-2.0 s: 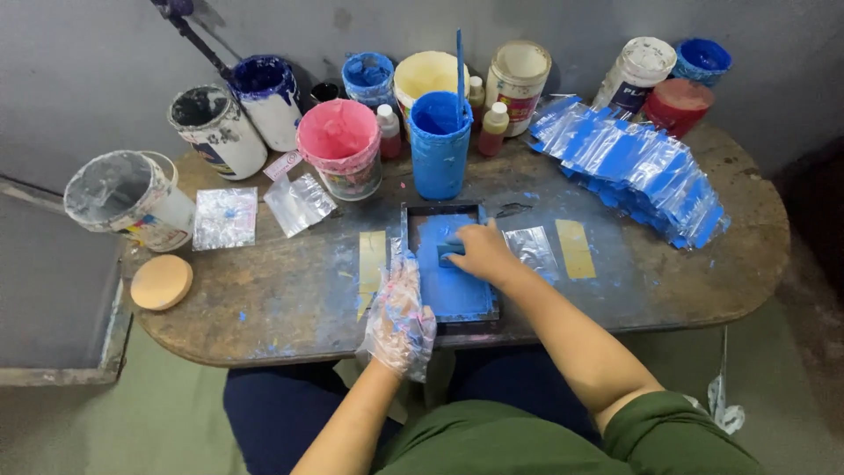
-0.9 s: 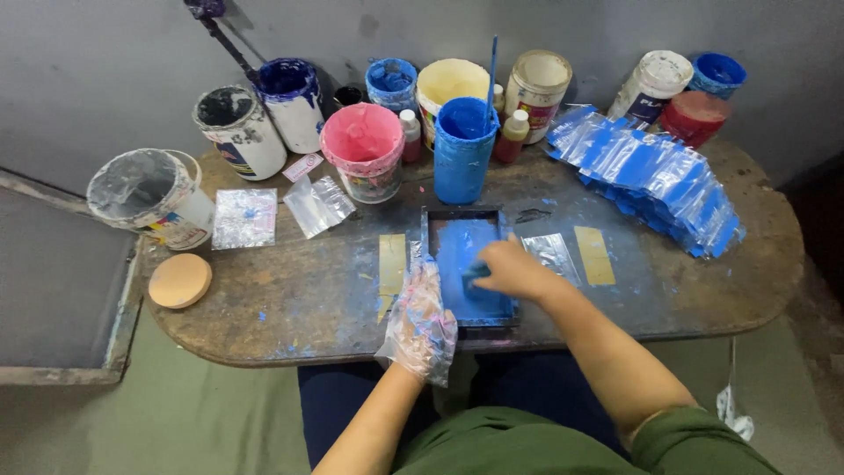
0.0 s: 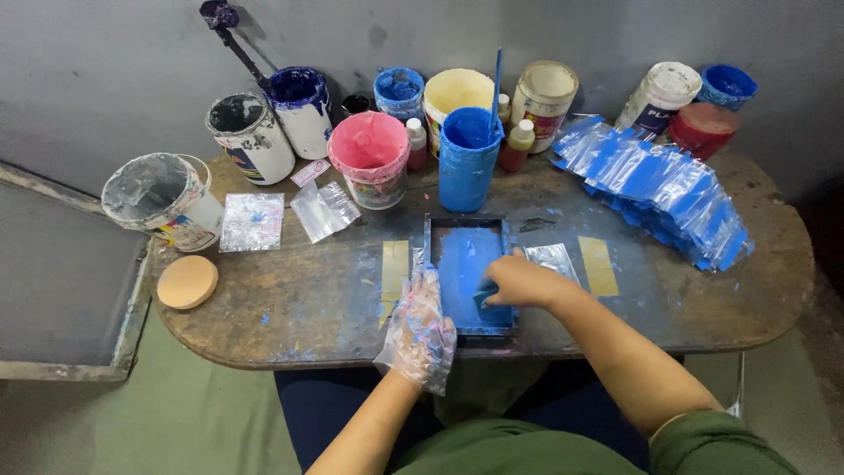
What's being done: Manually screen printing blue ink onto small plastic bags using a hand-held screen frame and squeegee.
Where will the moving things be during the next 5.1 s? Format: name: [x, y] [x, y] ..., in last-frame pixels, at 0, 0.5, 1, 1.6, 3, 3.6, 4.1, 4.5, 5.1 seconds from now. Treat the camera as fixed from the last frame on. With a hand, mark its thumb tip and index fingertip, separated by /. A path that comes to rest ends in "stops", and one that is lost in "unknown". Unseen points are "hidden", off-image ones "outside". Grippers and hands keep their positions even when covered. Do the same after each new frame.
small blue-green squeegee: [487, 296] [490, 287] [488, 284] [479, 306] [460, 298] [461, 254] [459, 247] [461, 255] [470, 295]
left hand: [453, 314]/[439, 268] [446, 309]/[428, 265] [453, 310]/[434, 264] [471, 325]/[444, 266] [438, 292]/[428, 260] [437, 291]/[428, 254] [443, 294]/[434, 252] [447, 301]/[436, 255] [460, 317]/[444, 262]
right hand: [486, 304]/[490, 294] [487, 296]/[487, 282] [487, 294]/[485, 287] [484, 319]/[485, 306] [459, 304]/[462, 295] [458, 264]/[465, 258] [454, 250]/[461, 244] [453, 257]/[459, 251] [467, 302]/[468, 297]

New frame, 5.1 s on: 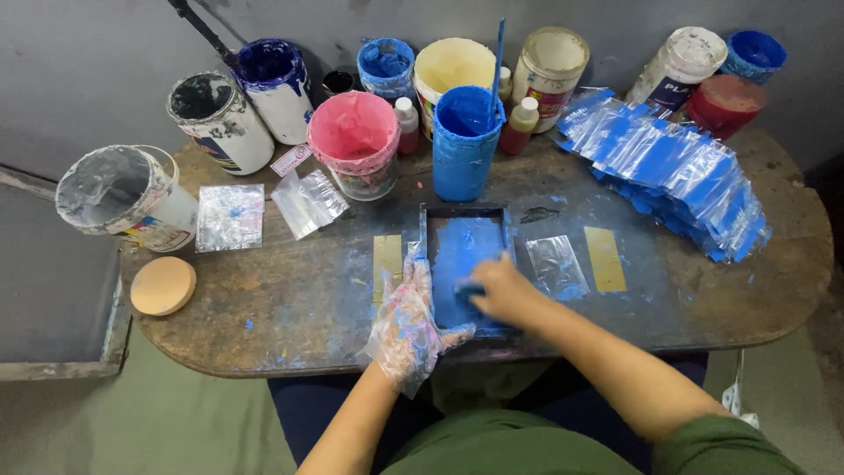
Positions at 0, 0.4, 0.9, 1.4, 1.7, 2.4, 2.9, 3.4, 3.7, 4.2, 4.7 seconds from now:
small blue-green squeegee: [470, 293] [485, 313] [489, 276] [492, 304] [495, 260] [493, 263] [481, 244] [474, 245] [465, 297] [465, 251] [469, 241]
left hand: [459, 323]/[442, 262] [470, 325]/[428, 257] [471, 345]/[426, 262] [465, 329]/[433, 263] [473, 335]/[424, 261] [470, 323]/[419, 259] [471, 338]/[425, 263] [469, 321]/[419, 258] [470, 316]/[430, 258] [459, 308]/[431, 255] [462, 310]/[437, 256]
right hand: [467, 300]/[468, 294] [488, 323]/[485, 318] [485, 291]/[484, 282] [508, 311]/[502, 311] [500, 272]/[495, 269] [493, 277]/[491, 276] [476, 250]/[476, 245] [469, 252]/[471, 245] [467, 300]/[468, 294] [468, 257]/[471, 251] [468, 251]/[471, 249]

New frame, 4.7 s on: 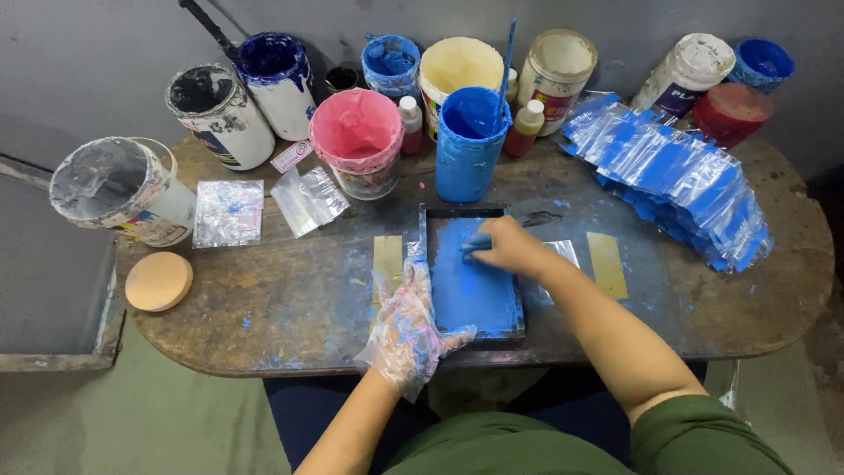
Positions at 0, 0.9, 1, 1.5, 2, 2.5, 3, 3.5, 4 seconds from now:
small blue-green squeegee: [476, 245] [459, 234] [467, 232] [497, 319] [510, 328] stops
left hand: [465, 314]/[441, 259] [471, 315]/[454, 258] [473, 315]/[455, 258] [470, 329]/[457, 273] [403, 306]/[427, 286] [394, 307]/[422, 292] [414, 320]/[432, 303] [416, 325]/[426, 296] [425, 338]/[427, 297]
right hand: [472, 254]/[475, 251] [451, 244]/[462, 246] [456, 243]/[465, 243] [489, 325]/[477, 317] [521, 326]/[498, 292] [564, 288]/[561, 246] [561, 288]/[557, 251] [561, 286]/[555, 254] [560, 288]/[551, 255]

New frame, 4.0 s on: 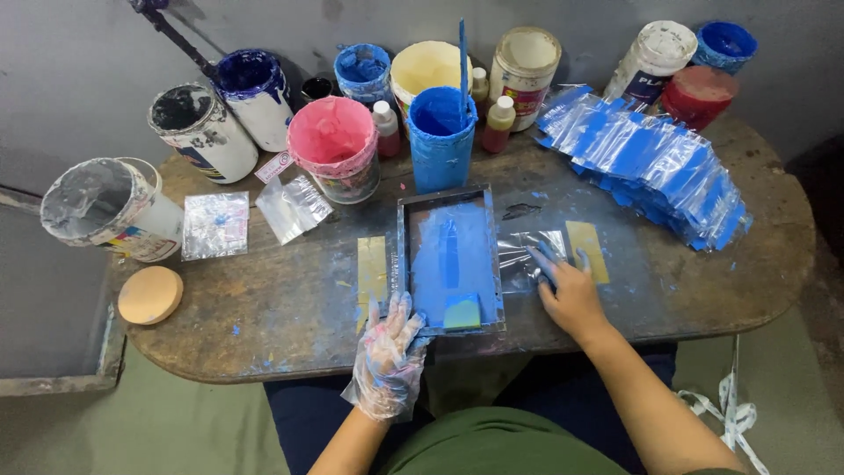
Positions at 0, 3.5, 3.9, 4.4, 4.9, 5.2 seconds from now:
dark screen printing frame with blue-inked mesh: [451, 263] [509, 270] stops
left hand: [407, 337]/[408, 297] [449, 317]/[461, 296] [444, 313]/[461, 294] [445, 313]/[459, 292] [492, 357]/[492, 321] [491, 362]/[487, 324]
right hand: [540, 280]/[529, 248] [560, 285]/[560, 262] [563, 288]/[555, 262] [565, 285]/[556, 263] [563, 287]/[553, 265] [548, 299]/[562, 262]

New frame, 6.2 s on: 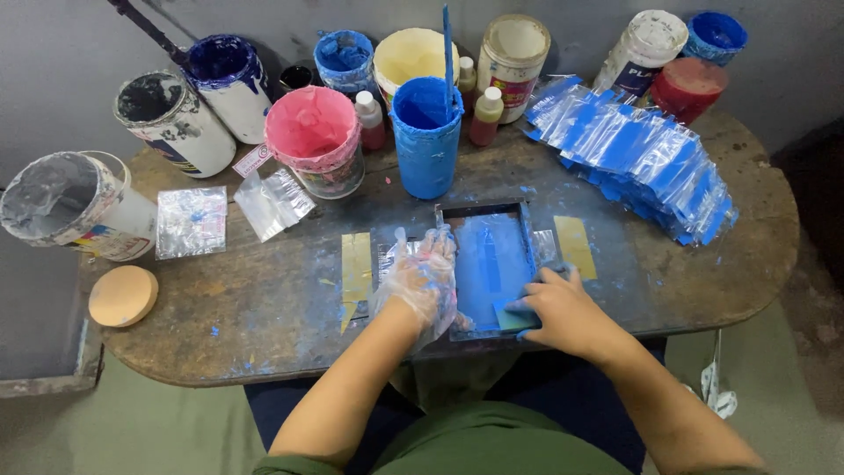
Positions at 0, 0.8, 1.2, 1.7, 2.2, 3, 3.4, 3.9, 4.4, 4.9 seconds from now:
small blue-green squeegee: [514, 314] [506, 290] [494, 305] [493, 244] [486, 297] [481, 299] [496, 250] [498, 315] [496, 247] [502, 298]
right hand: [527, 336]/[527, 316] [521, 300]/[519, 291] [506, 308]/[504, 294] [502, 245]/[508, 237] [484, 302]/[494, 293] [478, 300]/[491, 300] [493, 251]/[509, 247] [499, 320]/[502, 309] [495, 252]/[500, 244] [502, 308]/[502, 293]

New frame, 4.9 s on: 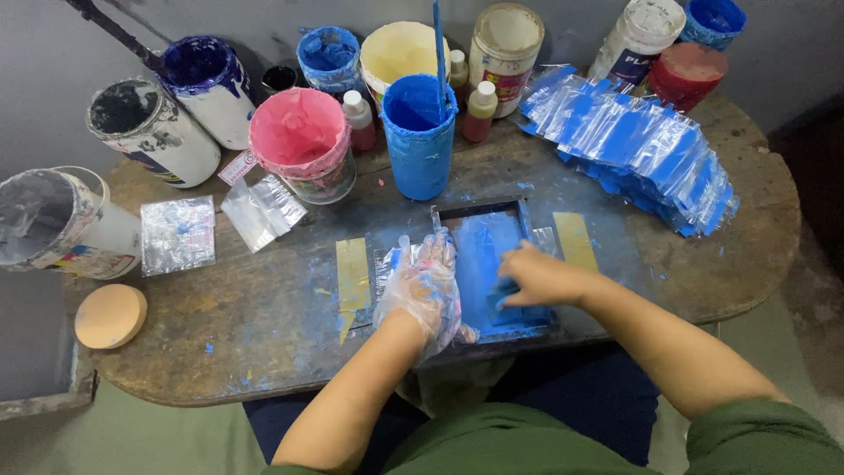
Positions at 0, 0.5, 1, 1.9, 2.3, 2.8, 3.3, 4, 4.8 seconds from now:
small blue-green squeegee: [505, 296] [503, 246] [498, 286] [504, 240] [508, 272] [500, 259] [509, 241] [511, 238] [511, 234]
right hand: [505, 306]/[505, 290] [500, 255]/[507, 241] [495, 296]/[503, 281] [502, 238]/[516, 229] [502, 273]/[511, 268] [500, 264]/[506, 254] [503, 244]/[514, 246] [506, 237]/[520, 244] [506, 231]/[523, 240]

